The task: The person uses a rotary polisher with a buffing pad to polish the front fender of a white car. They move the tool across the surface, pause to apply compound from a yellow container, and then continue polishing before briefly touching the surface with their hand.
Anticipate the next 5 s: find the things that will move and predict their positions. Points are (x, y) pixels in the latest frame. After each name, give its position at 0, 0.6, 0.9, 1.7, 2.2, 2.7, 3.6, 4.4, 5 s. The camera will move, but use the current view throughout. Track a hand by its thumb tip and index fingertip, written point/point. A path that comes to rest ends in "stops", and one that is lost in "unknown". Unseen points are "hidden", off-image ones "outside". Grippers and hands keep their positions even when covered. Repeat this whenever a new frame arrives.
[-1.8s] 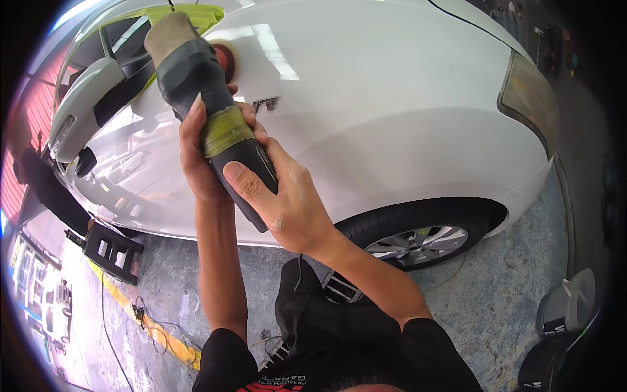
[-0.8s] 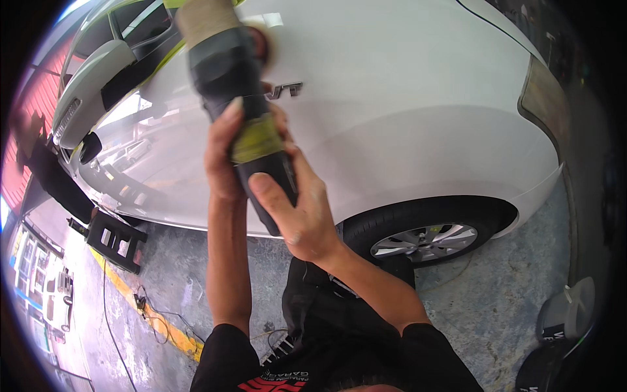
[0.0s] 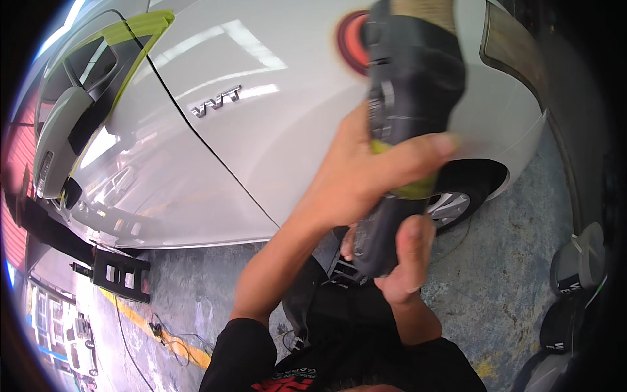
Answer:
black rotary polisher with red buffing pad: (409, 113) (304, 129) (382, 129) (277, 139) (375, 91) (202, 121) (173, 145) (186, 144) (177, 131)
left hand: (442, 144)/(417, 130) (322, 166)/(337, 126) (424, 171)/(405, 141) (289, 168)/(320, 126) (415, 113)/(396, 108) (209, 141)/(249, 105) (160, 127)/(187, 130) (166, 107)/(194, 116) (155, 67)/(189, 79)
right hand: (412, 221)/(375, 177) (350, 240)/(343, 190) (415, 246)/(388, 201) (347, 236)/(339, 199) (394, 198)/(357, 168) (239, 222)/(262, 159) (184, 228)/(210, 175) (207, 231)/(230, 154) (199, 194)/(235, 117)

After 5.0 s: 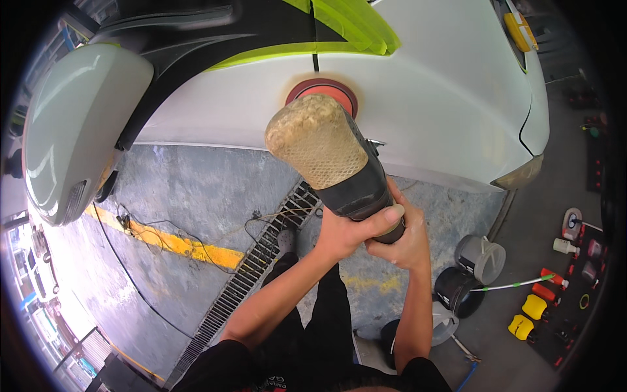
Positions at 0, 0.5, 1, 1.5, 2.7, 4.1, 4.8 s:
black rotary polisher with red buffing pad: (335, 167) (396, 155) (307, 145) (448, 174) (484, 195) (312, 253) (298, 253)
left hand: (400, 209)/(393, 187) (427, 219)/(412, 178) (359, 209)/(346, 182) (459, 230)/(446, 185) (486, 235)/(477, 193) (335, 306)/(334, 261) (320, 304)/(322, 263)
right hand: (370, 238)/(379, 175) (365, 235)/(382, 196) (303, 226)/(322, 180) (385, 219)/(404, 189) (433, 227)/(440, 207) (460, 133)/(494, 129) (465, 137)/(490, 131)

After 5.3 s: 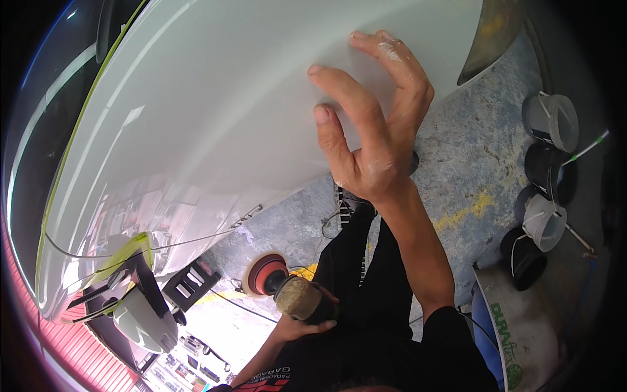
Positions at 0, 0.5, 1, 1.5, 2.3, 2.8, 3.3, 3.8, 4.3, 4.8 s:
black rotary polisher with red buffing pad: (296, 295) (300, 293) (300, 291) (300, 288) (299, 286) (300, 285) stops

